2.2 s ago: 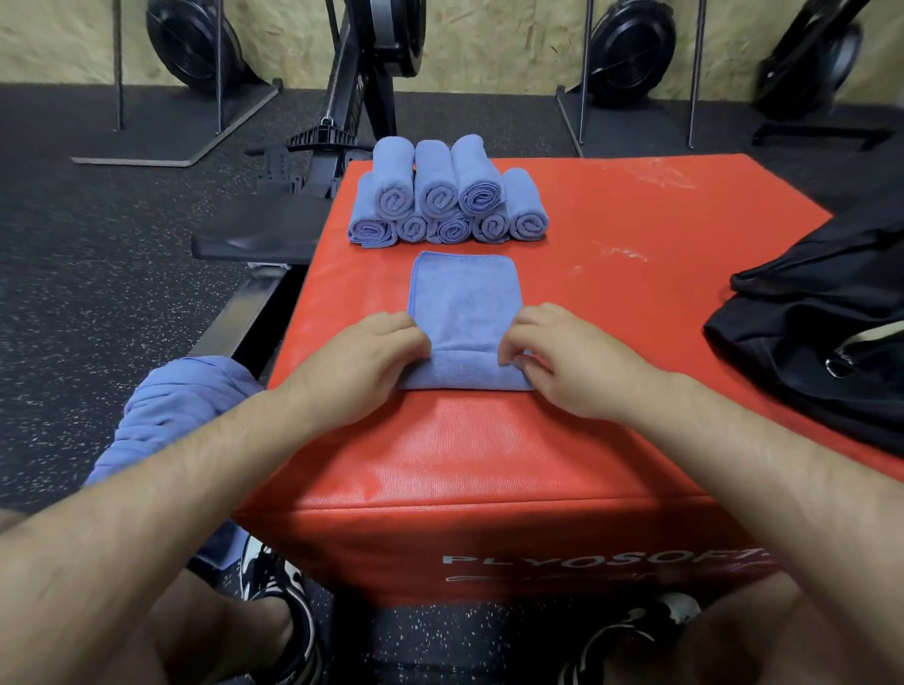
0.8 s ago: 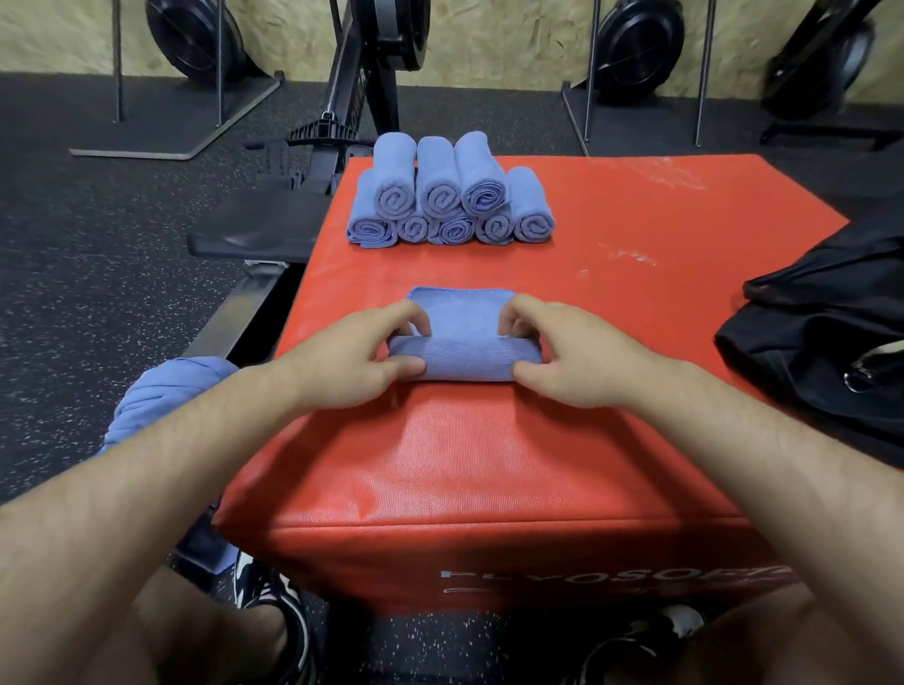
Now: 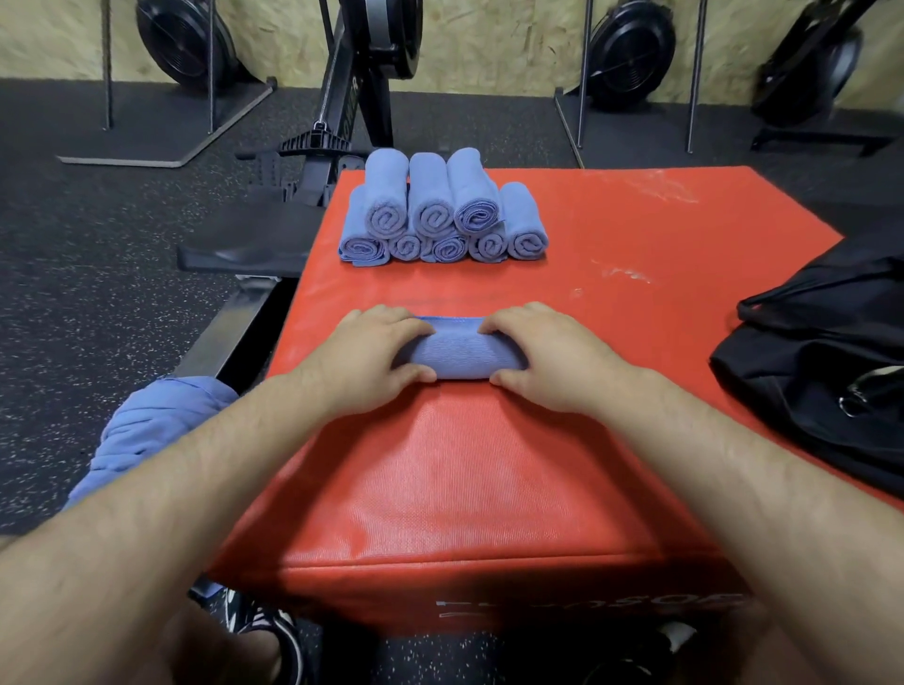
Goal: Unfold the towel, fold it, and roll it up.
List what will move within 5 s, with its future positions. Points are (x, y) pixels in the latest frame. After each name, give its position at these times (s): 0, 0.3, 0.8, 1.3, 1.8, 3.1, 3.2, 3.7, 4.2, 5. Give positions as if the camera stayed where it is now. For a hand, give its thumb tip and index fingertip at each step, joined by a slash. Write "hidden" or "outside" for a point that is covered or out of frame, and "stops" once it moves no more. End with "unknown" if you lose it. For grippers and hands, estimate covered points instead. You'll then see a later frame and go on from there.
blue microfiber towel: (459, 352) (461, 359) (461, 335) (470, 276) (480, 243) (522, 174) (516, 184) (509, 170) (512, 181) (512, 181)
left hand: (435, 374)/(430, 328) (433, 347)/(443, 327) (456, 355)/(449, 305) (443, 294)/(440, 243) (452, 265)/(429, 208) (490, 182)/(484, 162) (486, 196)/(475, 176) (477, 207)/(473, 185) (242, 307)/(249, 289) (111, 448)/(118, 430)
right hand: (491, 380)/(481, 332) (492, 360)/(487, 345) (471, 359)/(465, 306) (502, 298)/(502, 253) (502, 268)/(519, 223) (544, 169)/(544, 155) (534, 175)/(537, 167) (511, 186)/(520, 177) (256, 301)/(267, 288) (133, 426)/(140, 405)

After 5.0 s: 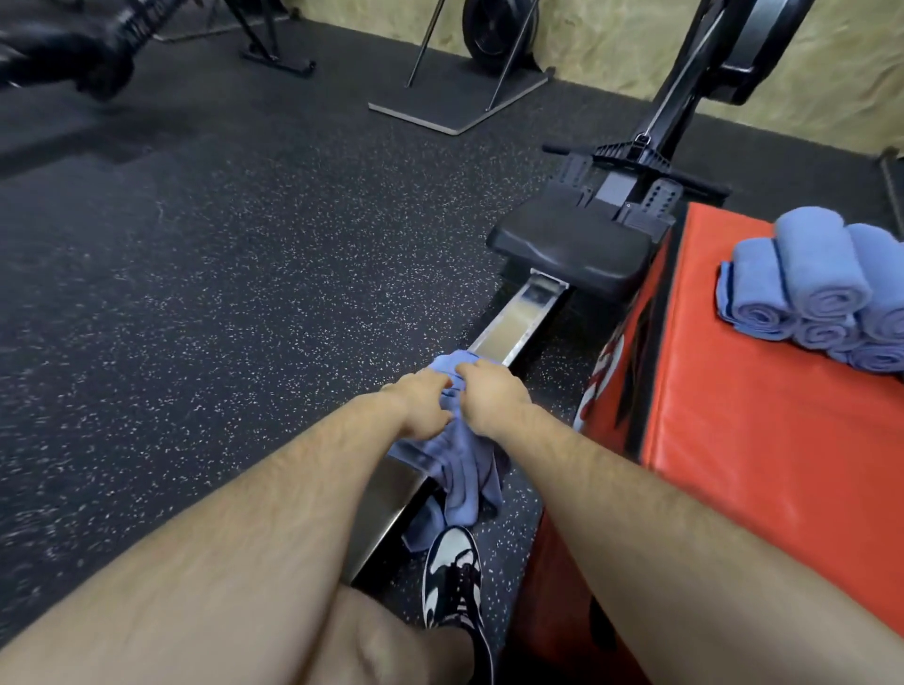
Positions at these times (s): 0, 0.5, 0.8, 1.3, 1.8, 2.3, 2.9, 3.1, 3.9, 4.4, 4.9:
blue microfiber towel: (455, 403) (466, 403) (471, 383) (535, 339) (645, 329) outside outside outside outside outside outside
left hand: (444, 414)/(444, 395) (453, 412)/(451, 380) (448, 376)/(445, 352) (512, 278)/(513, 302) (668, 231)/(669, 244) outside outside outside (795, 389)/(784, 390) (893, 342)/(897, 336) outside
right hand: (460, 400)/(464, 380) (484, 389)/(487, 381) (484, 336)/(490, 338) (546, 274)/(563, 281) (703, 225)/(693, 221) outside outside outside outside outside unknown

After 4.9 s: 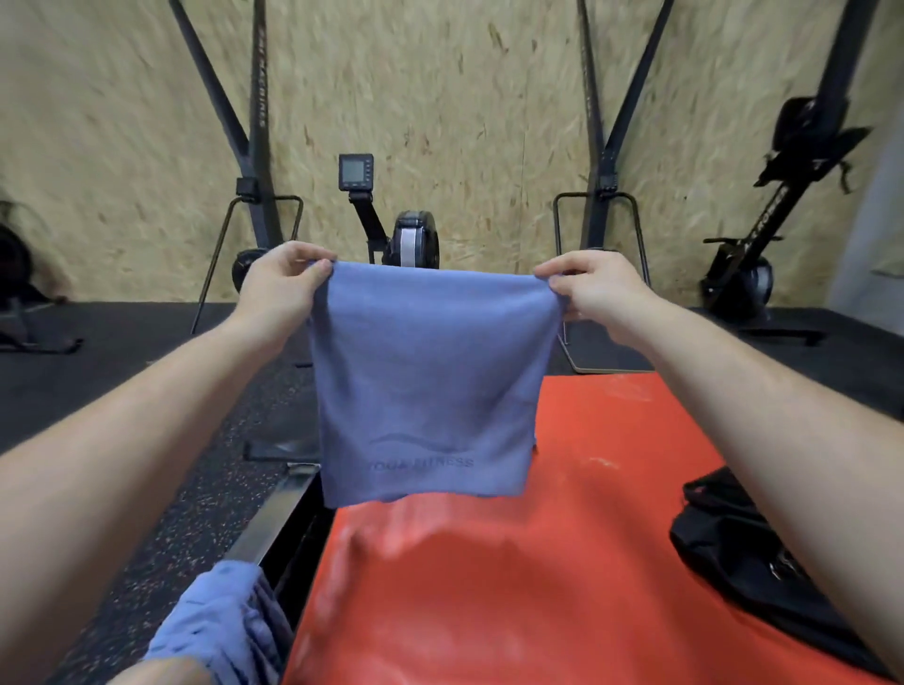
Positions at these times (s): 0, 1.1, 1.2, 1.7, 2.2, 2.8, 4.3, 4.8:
blue microfiber towel: (429, 381) (442, 411) (442, 396) (445, 521) (443, 551) (451, 566) (454, 579) (453, 581)
left hand: (329, 261)/(338, 261) (341, 316)/(340, 321) (344, 326)/(345, 329) (351, 523)/(350, 532) (393, 590)/(388, 562) (395, 511)/(393, 498) (419, 540)/(405, 547) (402, 538)/(402, 521)
right hand: (556, 287)/(536, 279) (550, 323)/(539, 325) (550, 331)/(541, 329) (548, 529)/(549, 536) (506, 585)/(501, 557) (502, 503)/(500, 489) (510, 525)/(516, 526) (534, 510)/(526, 507)

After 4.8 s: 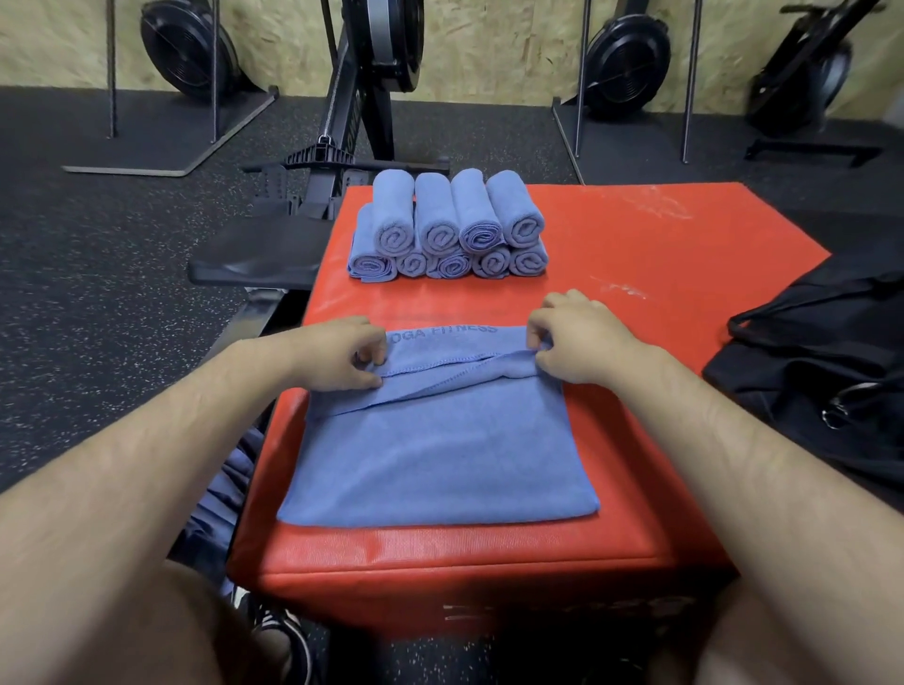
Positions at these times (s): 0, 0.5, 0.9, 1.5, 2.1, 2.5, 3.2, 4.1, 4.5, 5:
blue microfiber towel: (441, 427) (439, 425) (442, 423) (440, 433) (438, 405) (424, 261) (436, 146) (442, 346) (442, 423) (441, 388)
left hand: (378, 381)/(377, 361) (353, 375)/(362, 369) (339, 371)/(352, 368) (335, 420)/(334, 407) (295, 305)/(294, 308) (243, 50)/(228, 67) outside (298, 353)/(287, 353) (301, 409)/(291, 411) (343, 352)/(332, 357)
right hand: (543, 352)/(534, 348) (555, 361)/(550, 356) (555, 342)/(550, 343) (547, 415)/(542, 398) (576, 293)/(573, 301) (611, 58)/(616, 74) outside (602, 350)/(595, 350) (590, 407)/(588, 408) (545, 348)/(551, 350)

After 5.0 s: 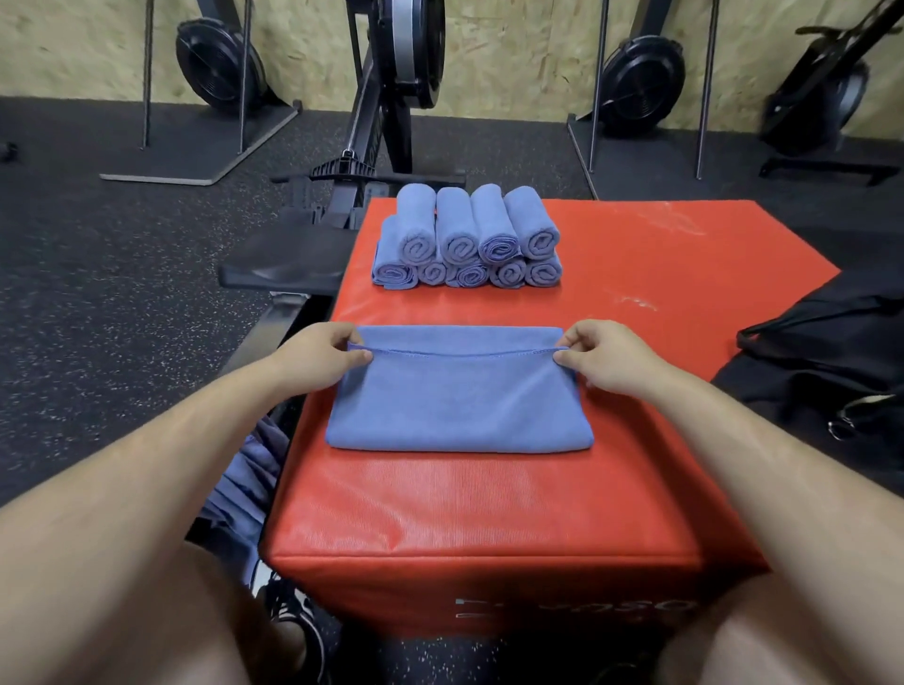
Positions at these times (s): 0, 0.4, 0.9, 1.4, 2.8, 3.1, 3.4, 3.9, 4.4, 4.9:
blue microfiber towel: (459, 390) (459, 381) (476, 373) (460, 374) (463, 396) (465, 400) (467, 399) (467, 396) stops
left hand: (368, 354)/(357, 359) (366, 322)/(355, 330) (431, 320)/(424, 315) (430, 347)/(421, 319) (426, 435)/(427, 418) (432, 503)/(439, 481) (418, 509)/(428, 475) (406, 462)/(417, 451) (408, 460)/(415, 447) (414, 439)/(410, 439)
right hand: (558, 356)/(564, 357) (554, 331)/(558, 333) (539, 315)/(544, 289) (493, 352)/(506, 322) (495, 422)/(480, 399) (506, 496)/(498, 482) (518, 507)/(510, 481) (542, 486)/(514, 467) (529, 457)/(517, 448) (540, 478)/(525, 460)

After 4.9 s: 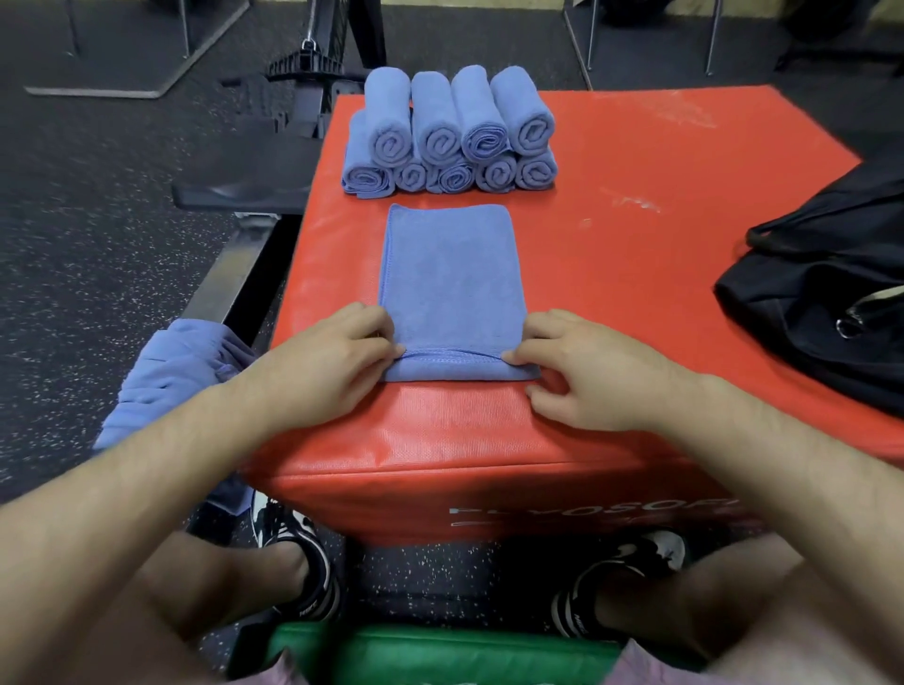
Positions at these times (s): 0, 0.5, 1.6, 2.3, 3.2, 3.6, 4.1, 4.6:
blue microfiber towel: (452, 298) (451, 288) (449, 295) (447, 286) (452, 301) (455, 282) (460, 263) (459, 150)
left hand: (396, 353)/(392, 355) (396, 349)/(405, 339) (385, 327)/(400, 317) (397, 322)/(403, 299) (408, 308)/(415, 285) (407, 264)/(438, 263) (441, 290)/(444, 240) (418, 168)/(416, 119)
right hand: (533, 387)/(516, 371) (523, 349)/(516, 339) (526, 331)/(515, 309) (510, 317)/(500, 281) (513, 313)/(502, 284) (510, 275)/(480, 264) (480, 287)/(475, 241) (519, 181)/(521, 145)

